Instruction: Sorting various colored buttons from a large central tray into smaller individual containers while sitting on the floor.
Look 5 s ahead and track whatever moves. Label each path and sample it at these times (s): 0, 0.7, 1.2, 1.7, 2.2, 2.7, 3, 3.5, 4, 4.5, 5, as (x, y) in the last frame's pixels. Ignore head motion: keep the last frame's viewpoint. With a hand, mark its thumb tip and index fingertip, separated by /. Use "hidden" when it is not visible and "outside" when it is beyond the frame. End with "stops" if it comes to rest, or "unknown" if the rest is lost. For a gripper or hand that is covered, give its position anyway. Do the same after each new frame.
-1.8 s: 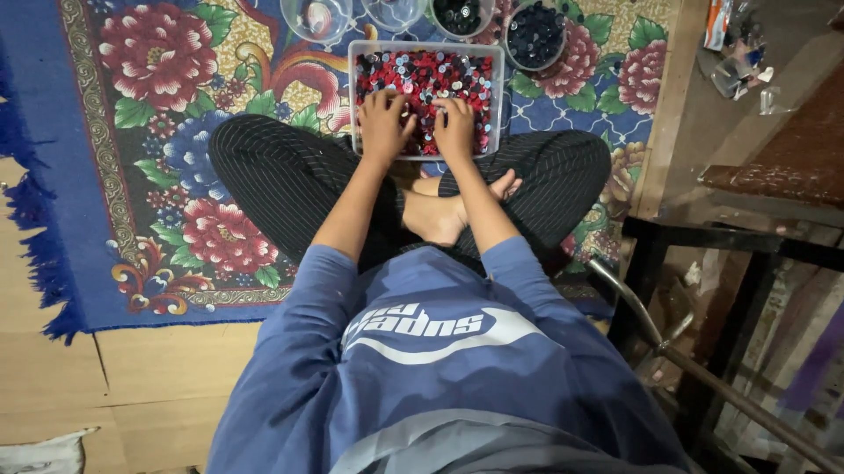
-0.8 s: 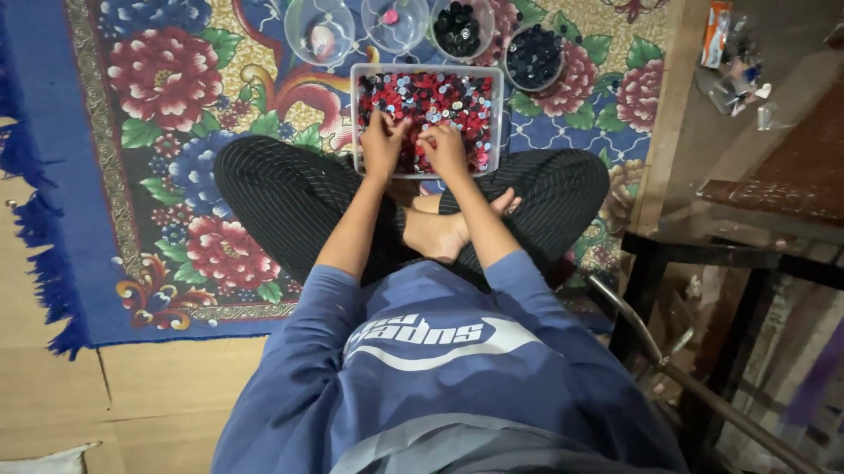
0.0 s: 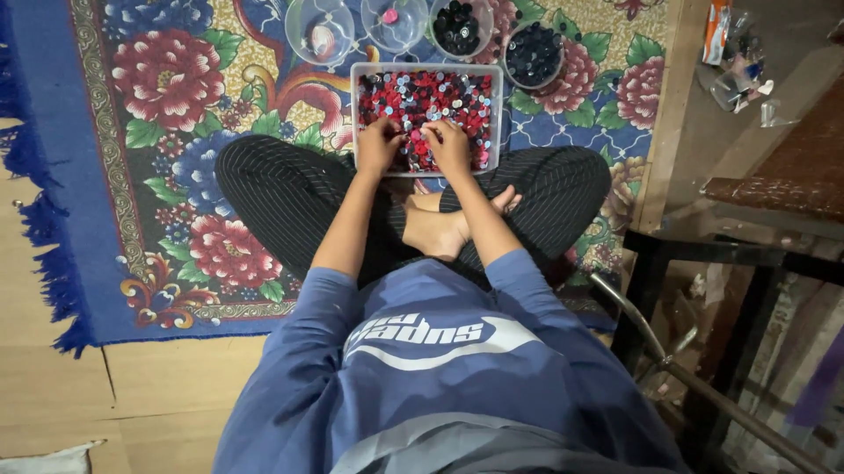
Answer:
left hand: (404, 141)/(398, 132) (393, 121)/(395, 114) (393, 127)/(392, 116) (395, 139)/(389, 126) (395, 132)/(391, 127) (418, 83)/(412, 81) (421, 70)/(415, 69) (398, 132)/(393, 125) (397, 127)/(397, 122) (404, 132)/(395, 130) (406, 132)/(398, 133)
right hand: (421, 130)/(423, 128) (424, 127)/(424, 125) (425, 126)/(424, 124) (424, 128)/(423, 125) (423, 127)/(422, 124) (434, 134)/(432, 122) (426, 128)/(427, 124) (435, 100)/(436, 90) (410, 135)/(415, 117) (419, 150)/(417, 141) (424, 138)/(426, 132)

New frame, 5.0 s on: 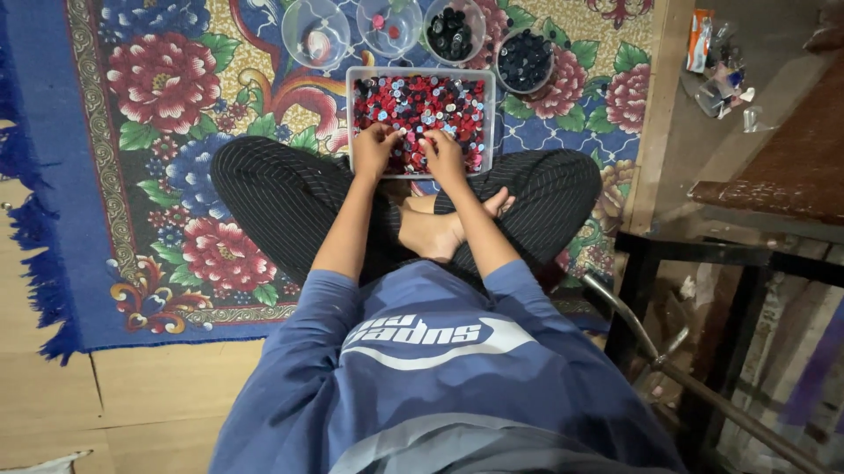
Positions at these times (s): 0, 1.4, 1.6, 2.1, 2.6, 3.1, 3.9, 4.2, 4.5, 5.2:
deep pink button: hidden hidden hidden (423, 63) (382, 19) stops
left hand: (402, 136)/(394, 136) (397, 131)/(396, 120) (395, 131)/(394, 120) (392, 133)/(391, 120) (403, 153)/(402, 136) (399, 133)/(399, 126) (398, 135)/(397, 126) (416, 145)/(417, 125) (429, 124)/(430, 113) (401, 127)/(399, 124)
right hand: (420, 141)/(422, 136) (457, 72)/(455, 69) (451, 72)/(450, 71) (427, 73)/(434, 51) (418, 145)/(419, 126) (424, 136)/(421, 127) (432, 119)/(434, 113) (426, 133)/(425, 122) (439, 130)/(441, 113) (429, 136)/(434, 123)

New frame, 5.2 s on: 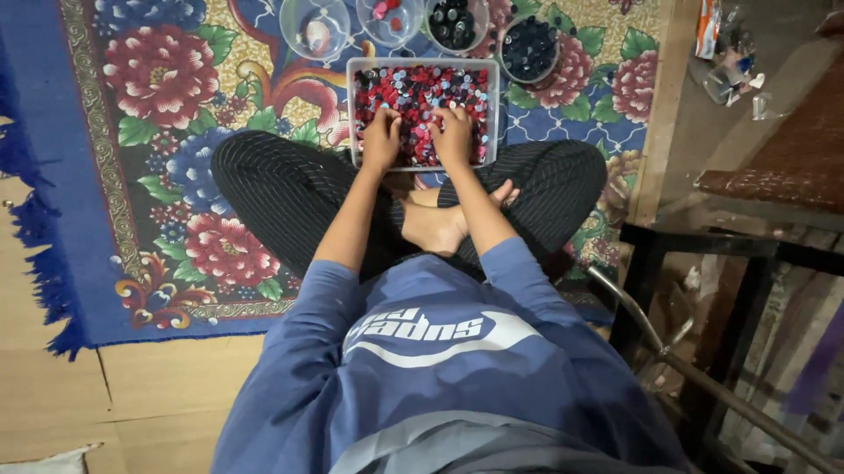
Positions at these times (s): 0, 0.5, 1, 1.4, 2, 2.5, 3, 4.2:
left hand: (400, 119)/(398, 115) (400, 115)/(398, 112) (392, 35)/(380, 28) (404, 129)/(400, 114) (413, 135)/(388, 107) (422, 165)/(398, 123) (387, 122)/(389, 100) (396, 117)/(397, 102)
right hand: (429, 127)/(433, 113) (438, 122)/(437, 114) (439, 123)/(442, 113) (442, 118)/(441, 108) (438, 110)/(447, 91) (423, 151)/(443, 129) (440, 121)/(446, 100) (415, 151)/(411, 142)

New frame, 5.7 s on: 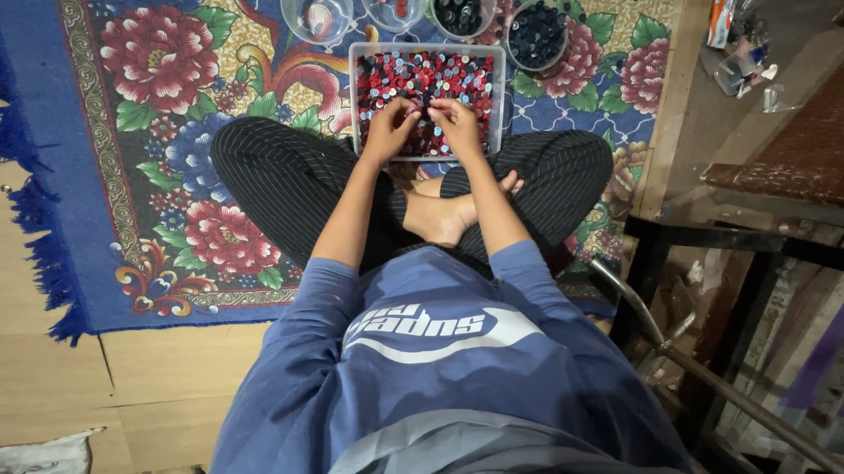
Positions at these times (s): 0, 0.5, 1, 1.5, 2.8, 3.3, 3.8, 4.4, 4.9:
left hand: (420, 116)/(418, 109) (421, 125)/(416, 117) (418, 119)/(413, 115) (407, 87)/(399, 92) (429, 111)/(426, 104) (403, 52)/(399, 51) (403, 56)/(404, 56) (434, 103)/(435, 95) (405, 110)/(401, 96)
right hand: (431, 111)/(431, 100) (426, 115)/(424, 108) (437, 106)/(437, 100) (437, 108)/(435, 102) (435, 106)/(427, 101) (437, 112)/(432, 94) (440, 104)/(440, 91) (437, 102)/(442, 88) (435, 138)/(440, 122)

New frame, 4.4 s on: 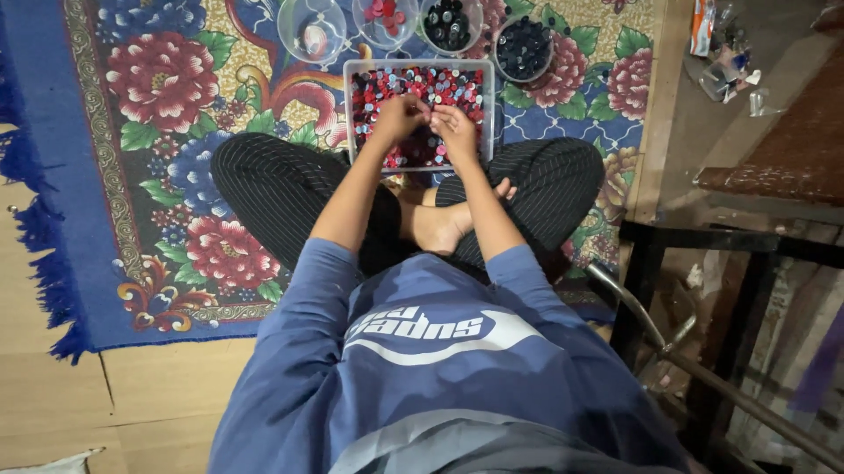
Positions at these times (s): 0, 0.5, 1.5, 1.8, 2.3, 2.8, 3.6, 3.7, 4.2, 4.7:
pale pink button: hidden hidden (432, 141) (430, 122) hidden hidden hidden hidden hidden hidden
left hand: (429, 120)/(430, 112) (402, 127)/(397, 114) (397, 103)/(393, 86) (397, 139)/(400, 120) (401, 137)/(401, 126) (403, 132)/(401, 121) (358, 71)/(354, 71) (359, 71)/(356, 70) (367, 92)/(357, 82) (408, 151)/(406, 137)
right hand: (432, 119)/(436, 106) (431, 154)/(436, 138) (434, 143)/(433, 135) (434, 119)/(434, 113) (422, 113)/(431, 97) (422, 127)/(426, 119) (440, 129)/(436, 115) (440, 125)/(437, 112) (439, 125)/(429, 115) (427, 131)/(431, 105)

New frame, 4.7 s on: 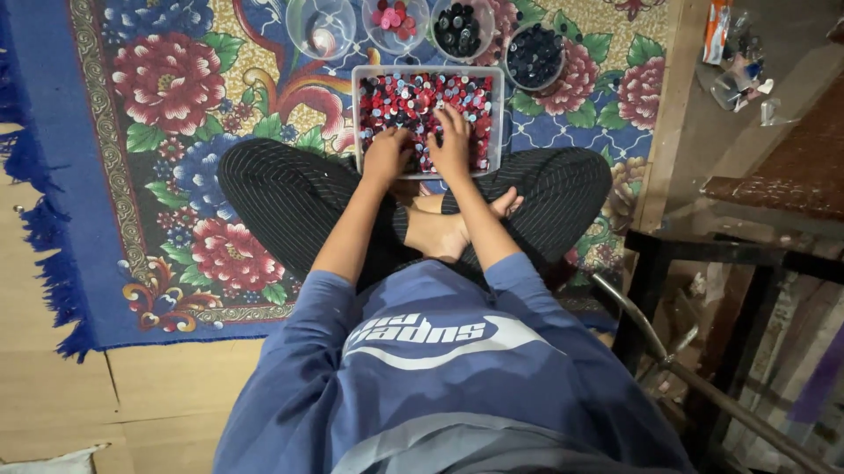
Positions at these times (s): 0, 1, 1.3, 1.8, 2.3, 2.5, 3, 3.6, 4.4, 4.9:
left hand: (410, 155)/(408, 140) (415, 121)/(413, 112) (408, 122)/(404, 114) (410, 129)/(406, 121) (414, 132)/(409, 124) (413, 128)/(407, 120) (416, 136)/(414, 129) (429, 142)/(421, 134) (433, 177)/(423, 178) (432, 191)/(407, 171)
right hand: (430, 135)/(434, 109) (461, 145)/(462, 128) (451, 138)/(451, 123) (457, 124)/(455, 106) (436, 139)/(436, 124) (437, 137)/(440, 132) (445, 128)/(440, 116) (433, 134)/(433, 118) (443, 126)/(444, 115) (443, 125)/(442, 116)

